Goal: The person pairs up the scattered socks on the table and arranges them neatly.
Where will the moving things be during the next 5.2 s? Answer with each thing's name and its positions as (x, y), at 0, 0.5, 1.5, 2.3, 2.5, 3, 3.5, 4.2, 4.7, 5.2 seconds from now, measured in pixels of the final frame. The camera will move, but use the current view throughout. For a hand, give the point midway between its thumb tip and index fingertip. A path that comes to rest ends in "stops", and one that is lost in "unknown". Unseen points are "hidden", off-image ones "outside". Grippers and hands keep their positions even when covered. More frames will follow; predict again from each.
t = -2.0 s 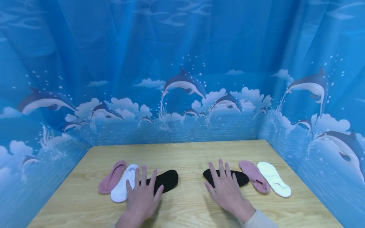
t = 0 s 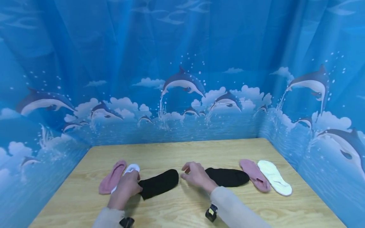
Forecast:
black sock: (159, 184) (159, 184) (161, 183) (161, 182) (161, 181) (163, 179) (165, 178) (169, 173) (170, 169) (172, 167)
left hand: (140, 186) (140, 188) (144, 184) (144, 181) (144, 179) (146, 177) (148, 175) (151, 171) (153, 165) (156, 163)
right hand: (181, 175) (177, 175) (179, 175) (180, 175) (180, 174) (182, 173) (185, 173) (188, 167) (190, 164) (191, 162)

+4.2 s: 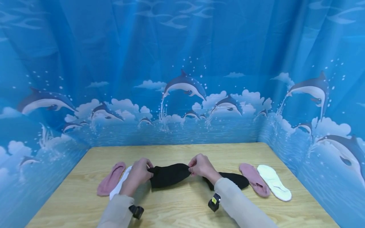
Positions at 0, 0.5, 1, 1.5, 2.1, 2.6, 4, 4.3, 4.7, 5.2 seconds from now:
black sock: (169, 175) (171, 171) (173, 169) (175, 167) (176, 165) (178, 163) stops
left hand: (151, 173) (153, 167) (155, 165) (158, 163) (158, 161) (162, 159) stops
right hand: (188, 170) (189, 166) (191, 164) (193, 162) (195, 161) (194, 158) (194, 155) (195, 156) stops

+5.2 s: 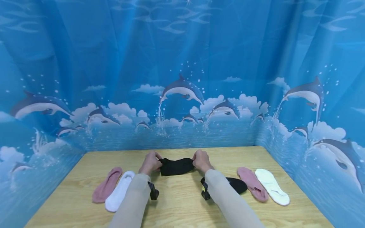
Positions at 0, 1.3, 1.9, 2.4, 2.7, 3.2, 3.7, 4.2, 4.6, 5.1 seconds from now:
black sock: (235, 184) (235, 184) (235, 184) (235, 184) (235, 184) (235, 184) (235, 184) (235, 184) (235, 184) (223, 187)
left hand: (160, 163) (160, 164) (161, 164) (161, 160) (168, 158) (186, 164) (195, 173) (200, 177) (201, 178) (201, 184)
right hand: (194, 162) (195, 163) (195, 163) (196, 160) (200, 158) (210, 164) (225, 172) (237, 178) (243, 181) (243, 182)

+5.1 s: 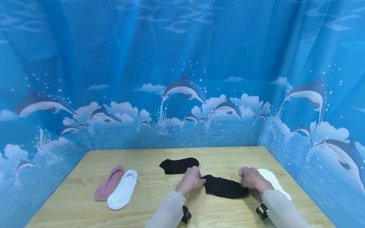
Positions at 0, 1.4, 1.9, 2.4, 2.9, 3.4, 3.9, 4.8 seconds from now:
black sock: (225, 187) (216, 186) (213, 182) (212, 181) (208, 179) (203, 178) (197, 177) (191, 175)
left hand: (203, 183) (200, 176) (197, 174) (194, 173) (189, 172) (184, 171) (179, 170) (173, 169)
right hand: (244, 182) (230, 180) (229, 176) (227, 174) (223, 172) (219, 171) (213, 169) (207, 168)

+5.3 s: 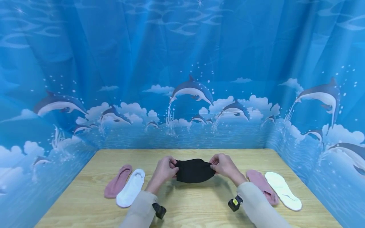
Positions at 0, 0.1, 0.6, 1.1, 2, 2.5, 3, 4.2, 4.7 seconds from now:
black sock: (194, 172) (194, 172) (193, 170) (191, 168) (188, 163) (187, 163) (187, 164) (187, 165) (187, 167)
left hand: (177, 168) (177, 168) (176, 166) (175, 164) (172, 160) (171, 160) (170, 160) (170, 162) (169, 164)
right hand: (211, 167) (210, 166) (208, 164) (207, 161) (204, 157) (201, 156) (200, 156) (201, 159) (203, 162)

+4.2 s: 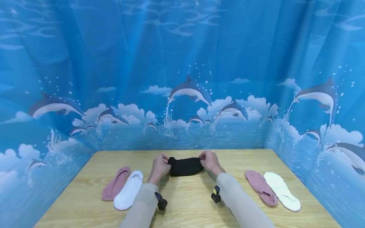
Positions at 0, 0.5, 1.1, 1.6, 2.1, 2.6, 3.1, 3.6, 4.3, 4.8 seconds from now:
right hand: (200, 160) (202, 163) (200, 160) (197, 166) (198, 167) (198, 166) (197, 165) (197, 164) (190, 162) (191, 162)

